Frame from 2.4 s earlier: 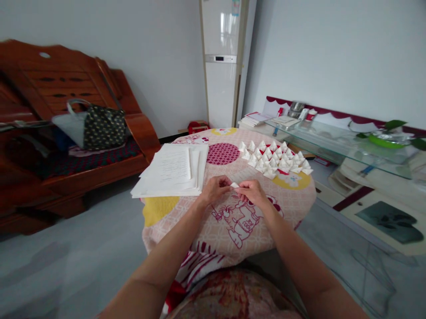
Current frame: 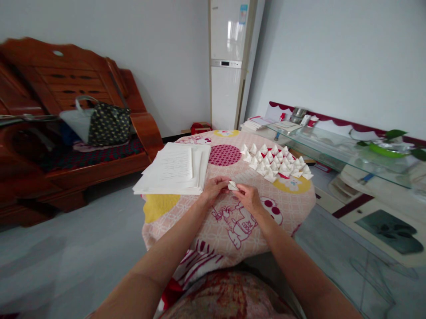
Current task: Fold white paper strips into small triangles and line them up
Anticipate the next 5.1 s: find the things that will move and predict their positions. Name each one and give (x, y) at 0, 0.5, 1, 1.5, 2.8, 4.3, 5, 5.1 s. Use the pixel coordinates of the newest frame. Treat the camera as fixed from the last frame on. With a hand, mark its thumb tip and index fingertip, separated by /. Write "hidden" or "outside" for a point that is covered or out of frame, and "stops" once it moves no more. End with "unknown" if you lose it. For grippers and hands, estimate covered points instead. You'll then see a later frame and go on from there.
left hand: (232, 182)/(230, 182) (232, 183)/(229, 184) (233, 185)/(231, 183) (233, 193)/(234, 183) (226, 188)/(229, 188) (223, 192)/(228, 188) (229, 190)/(230, 187) (230, 188)/(229, 187)
right hand: (233, 192)/(237, 196) (239, 187)/(236, 187) (239, 187)/(236, 189) (241, 190)/(237, 191) (239, 190)/(236, 192) (238, 192)/(235, 190) (232, 192)/(228, 194) (231, 192)/(227, 194)

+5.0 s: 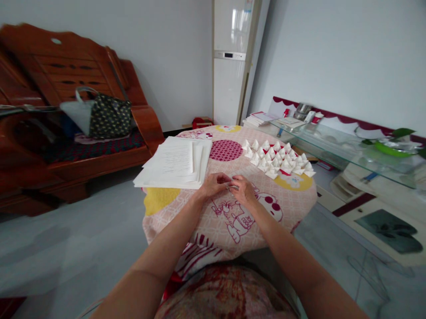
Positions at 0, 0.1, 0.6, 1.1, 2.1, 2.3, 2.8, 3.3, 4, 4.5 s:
right hand: (232, 188)/(228, 189) (231, 188)/(227, 189) (229, 188)/(226, 188) (233, 190)/(231, 184) (241, 191)/(236, 187) (242, 191)/(237, 188) (243, 191)/(237, 190) (243, 189)/(239, 190) (244, 187)/(245, 193) (244, 189)/(240, 190)

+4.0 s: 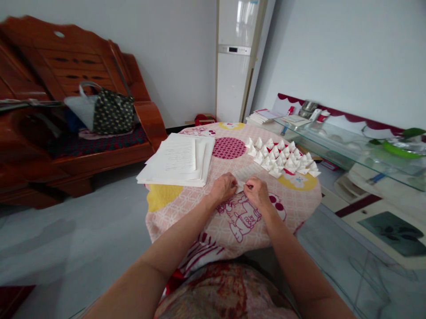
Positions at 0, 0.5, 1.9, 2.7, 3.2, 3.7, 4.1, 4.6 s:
small folded white paper triangle: (240, 186) (240, 186) (286, 174) (292, 173) (288, 174) stops
left hand: (234, 186)/(236, 186) (233, 187)/(236, 186) (227, 170)/(228, 172) (227, 174)/(228, 173) (227, 175)/(229, 174) (226, 177)/(227, 180) (197, 166)/(196, 161) (191, 167)/(192, 168)
right hand: (247, 186)/(247, 192) (246, 188)/(242, 188) (283, 181)/(279, 178) (291, 178)/(288, 178) (278, 177)/(277, 178) (245, 180)/(244, 182) stops

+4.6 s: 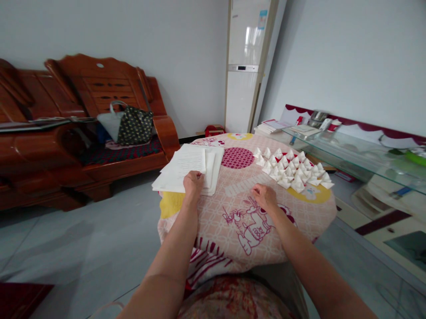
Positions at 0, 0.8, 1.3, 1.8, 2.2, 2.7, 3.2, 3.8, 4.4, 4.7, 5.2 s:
white paper sheet with writing: (190, 160) (190, 160) (190, 160) (190, 160) (190, 160) (190, 160) (190, 160) (190, 160) (191, 160) (190, 160) (225, 185)
left hand: (201, 176)/(202, 176) (203, 182)/(203, 176) (206, 181)/(207, 175) (201, 174)/(204, 178) (204, 177)/(205, 177) (226, 186)/(223, 197) unknown
right hand: (254, 191)/(252, 193) (254, 191)/(252, 192) (253, 191)/(253, 193) (254, 190)/(253, 193) (253, 190)/(253, 193) (254, 190)/(252, 193) (254, 191)/(253, 193) (254, 191)/(252, 193) (254, 191)/(253, 194) (253, 191)/(253, 194) (247, 195)/(241, 189)

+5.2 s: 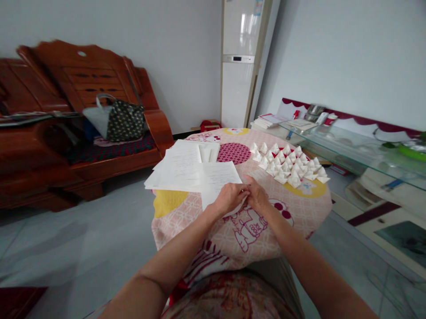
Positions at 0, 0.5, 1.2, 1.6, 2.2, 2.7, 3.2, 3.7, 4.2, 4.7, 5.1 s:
white paper sheet with writing: (220, 182) (242, 181) stops
left hand: (246, 191)/(247, 195) (218, 189)/(233, 184) (223, 187)/(217, 193) (224, 181)/(219, 166) (223, 185)/(224, 180) (223, 185)/(223, 181) (223, 186)/(223, 181) (223, 186)/(224, 184) (228, 186)/(237, 182) (238, 191)/(244, 184) (238, 192)/(244, 185)
right hand: (243, 191)/(238, 185) (264, 196)/(262, 197) (257, 189)/(255, 190) (256, 183)/(256, 171) (255, 185)/(253, 181) (255, 184)/(253, 181) (254, 183)/(253, 180) (254, 184)/(252, 181) (254, 182)/(254, 182) (252, 178)/(249, 181) (246, 193)/(244, 194)

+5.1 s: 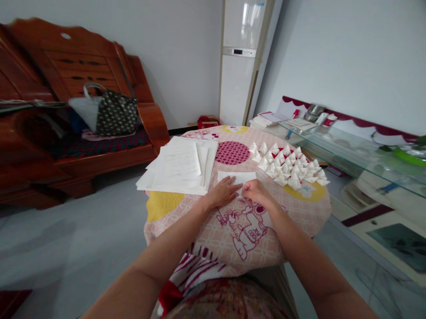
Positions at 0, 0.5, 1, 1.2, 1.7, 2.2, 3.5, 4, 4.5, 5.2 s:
left hand: (236, 193)/(242, 186) (237, 194)/(242, 186) (237, 193)/(242, 185) (237, 195)/(240, 184) (230, 196)/(235, 183) (216, 198)/(233, 189) (208, 173)/(204, 171) (208, 176)/(206, 172) (208, 174)/(206, 173) (233, 189)/(239, 183)
right hand: (244, 195)/(243, 196) (253, 198)/(252, 198) (246, 194)/(246, 195) (243, 196)/(244, 195) (242, 197)/(244, 195) (242, 197)/(244, 195) (242, 197)/(244, 196) (242, 196)/(243, 196) (243, 196)/(243, 196) (239, 196)/(240, 195)

